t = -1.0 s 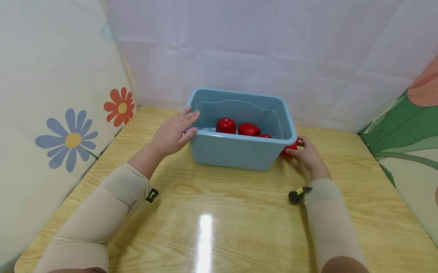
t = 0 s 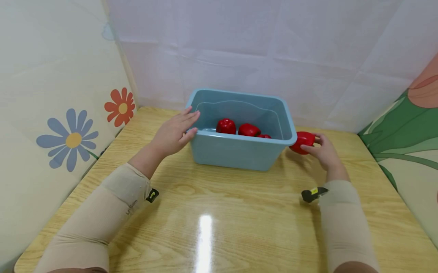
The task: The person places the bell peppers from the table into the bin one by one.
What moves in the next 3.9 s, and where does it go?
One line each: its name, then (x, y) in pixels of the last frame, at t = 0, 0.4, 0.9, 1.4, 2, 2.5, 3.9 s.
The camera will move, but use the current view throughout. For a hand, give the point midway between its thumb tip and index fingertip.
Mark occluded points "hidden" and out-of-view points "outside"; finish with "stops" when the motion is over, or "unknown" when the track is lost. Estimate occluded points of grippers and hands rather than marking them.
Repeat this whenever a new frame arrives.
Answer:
red bell pepper: (302, 143) (305, 139) (314, 129) (313, 119) (303, 115) (283, 118) hidden
right hand: (299, 139) (303, 135) (313, 125) (312, 116) (301, 112) (280, 114) unknown

